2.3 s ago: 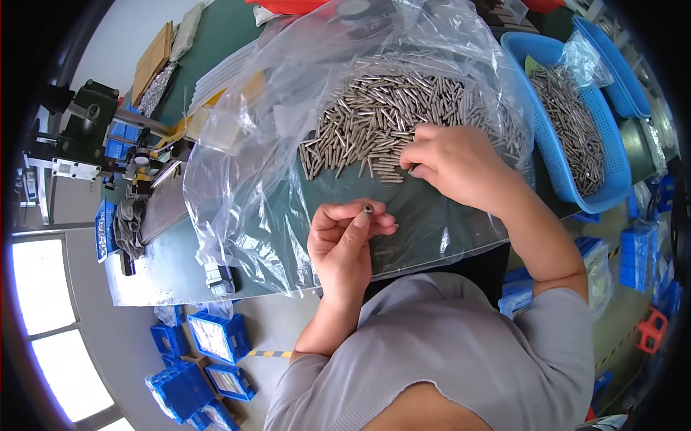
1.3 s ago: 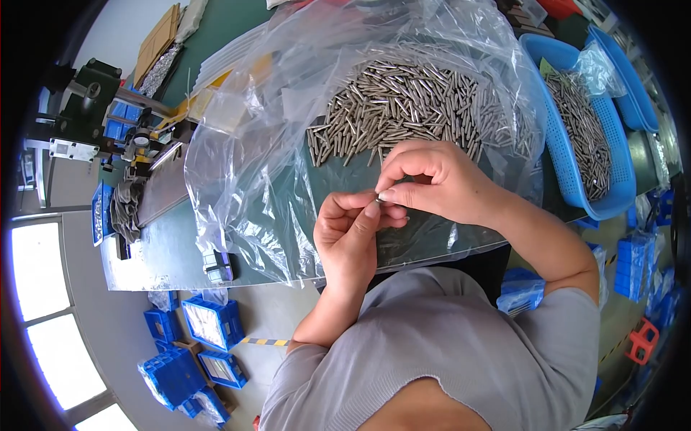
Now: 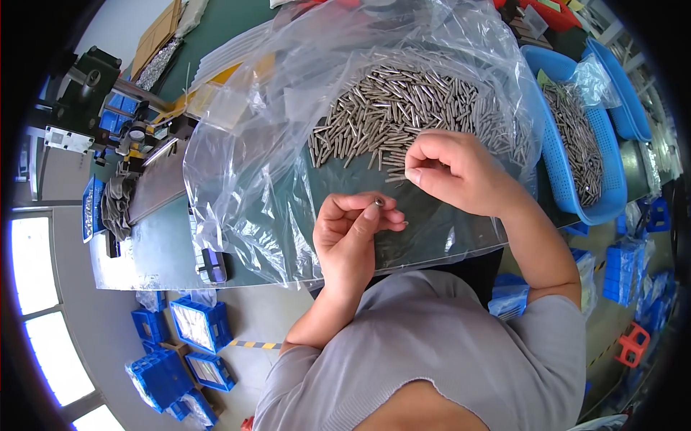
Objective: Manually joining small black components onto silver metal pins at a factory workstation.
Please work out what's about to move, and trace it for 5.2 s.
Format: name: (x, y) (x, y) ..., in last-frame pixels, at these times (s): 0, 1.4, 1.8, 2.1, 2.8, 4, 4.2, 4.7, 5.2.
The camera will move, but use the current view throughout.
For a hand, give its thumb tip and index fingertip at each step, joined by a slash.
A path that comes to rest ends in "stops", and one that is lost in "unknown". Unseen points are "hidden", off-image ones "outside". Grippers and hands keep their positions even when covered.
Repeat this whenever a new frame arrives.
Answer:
silver metal pin: hidden hidden hidden (391, 188) (410, 162) hidden hidden hidden hidden
silver metal pin: hidden hidden hidden hidden hidden (392, 184) (386, 192) (380, 197) hidden
right hand: (417, 176)/(420, 169) (400, 171)/(406, 169) (399, 184)/(404, 176) (403, 175)/(399, 177) (416, 147)/(412, 153) (403, 175)/(403, 171) (398, 179)/(398, 180) (390, 195)/(392, 189) (415, 149)/(413, 154)

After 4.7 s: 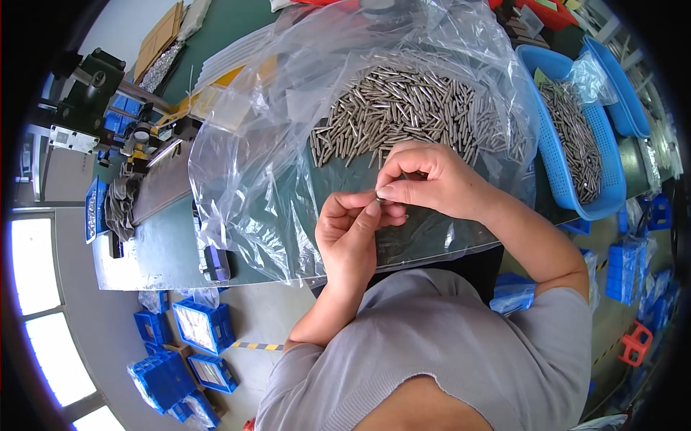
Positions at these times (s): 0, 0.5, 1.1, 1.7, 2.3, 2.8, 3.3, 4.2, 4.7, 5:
silver metal pin: hidden (396, 174) (393, 187) (384, 200) hidden hidden hidden hidden hidden hidden
silver metal pin: hidden hidden hidden hidden hidden hidden hidden hidden (395, 170) (393, 191)
right hand: (389, 194)/(391, 188) (412, 149)/(411, 153) (403, 178)/(405, 178) (391, 197)/(393, 194) (412, 147)/(410, 152) (396, 179)/(401, 168) (397, 175)/(394, 174) (430, 125)/(424, 135) (410, 167)/(412, 160) (407, 179)/(412, 178)

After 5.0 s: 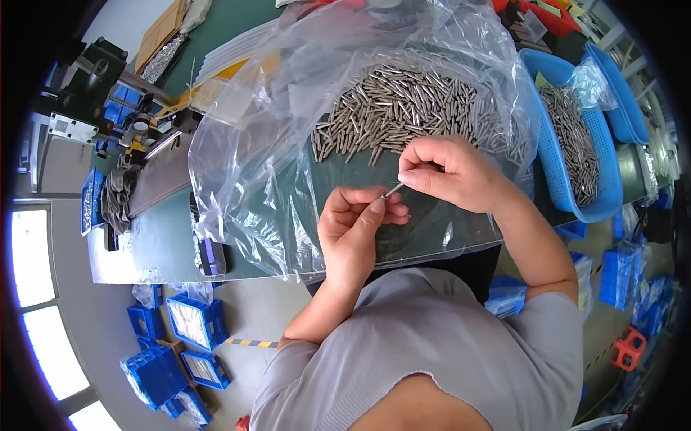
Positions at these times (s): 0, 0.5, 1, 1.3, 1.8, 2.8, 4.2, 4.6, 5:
silver metal pin: hidden hidden hidden hidden hidden hidden (390, 188) (382, 194) (433, 172)
handful of silver metal pins: hidden hidden hidden (442, 147) (434, 156) (419, 173) hidden (419, 170) hidden
right hand: (408, 177)/(413, 176) (405, 189)/(412, 185) (394, 191)/(398, 189) (428, 120)/(420, 133) (396, 168)/(405, 160) (391, 191)/(388, 188) (399, 173)/(404, 173) (391, 191)/(394, 187) (455, 175)/(465, 166)

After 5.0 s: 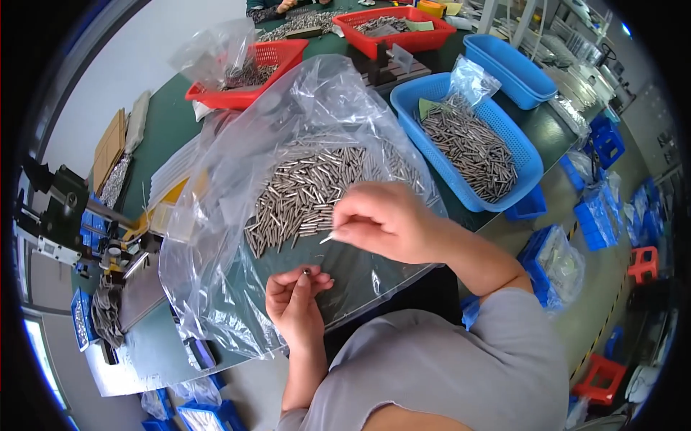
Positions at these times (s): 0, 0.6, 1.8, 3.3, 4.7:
silver metal pin: hidden hidden (323, 236) (304, 263) hidden
right hand: (345, 234)/(349, 224) (455, 111)/(455, 101) (336, 230)/(335, 224) (308, 250)/(311, 250) (301, 252)/(298, 255)

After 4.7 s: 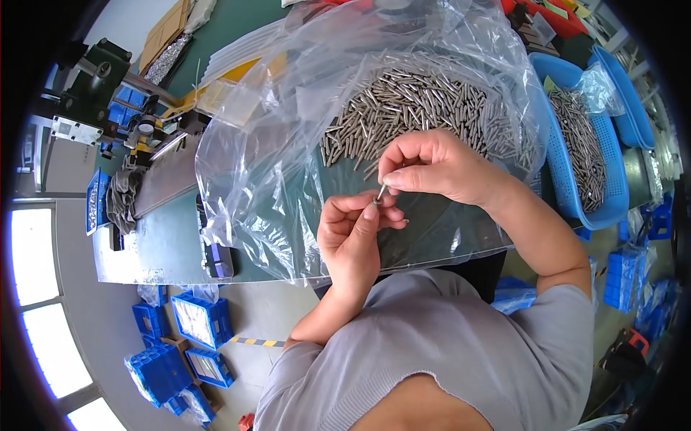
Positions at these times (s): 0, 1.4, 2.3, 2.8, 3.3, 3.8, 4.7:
handful of silver metal pins: hidden hidden (405, 169) (403, 172) (407, 155) hidden hidden
right hand: (395, 181)/(387, 183) (392, 177)/(398, 169) (387, 190)/(385, 185) (384, 187)/(386, 186) (407, 165)/(404, 155) (404, 168)/(402, 159) (393, 179)/(389, 178)

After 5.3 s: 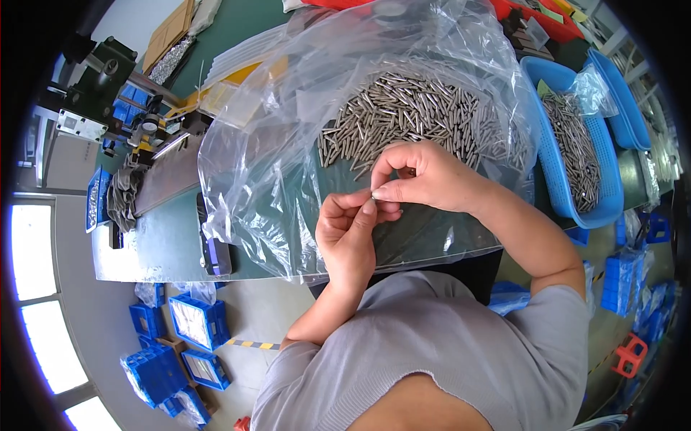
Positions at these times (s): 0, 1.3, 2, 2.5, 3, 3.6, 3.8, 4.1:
small dark metal ring: (374, 198) (374, 195) (369, 199) (333, 205) (335, 206) (358, 197) (360, 197) (365, 196)
left hand: (367, 203)/(366, 197) (366, 202)/(366, 195) (363, 204)/(362, 196) (331, 217)/(324, 207) (331, 215)/(327, 207) (350, 203)/(348, 197) (353, 203)/(352, 198) (358, 204)/(357, 196)
right hand: (384, 191)/(384, 188) (378, 172)/(377, 177) (376, 194)/(375, 192) (380, 198)/(379, 197) (396, 207)/(403, 196) (578, 110)/(577, 96) (476, 154)/(470, 144) (419, 171)/(412, 163)

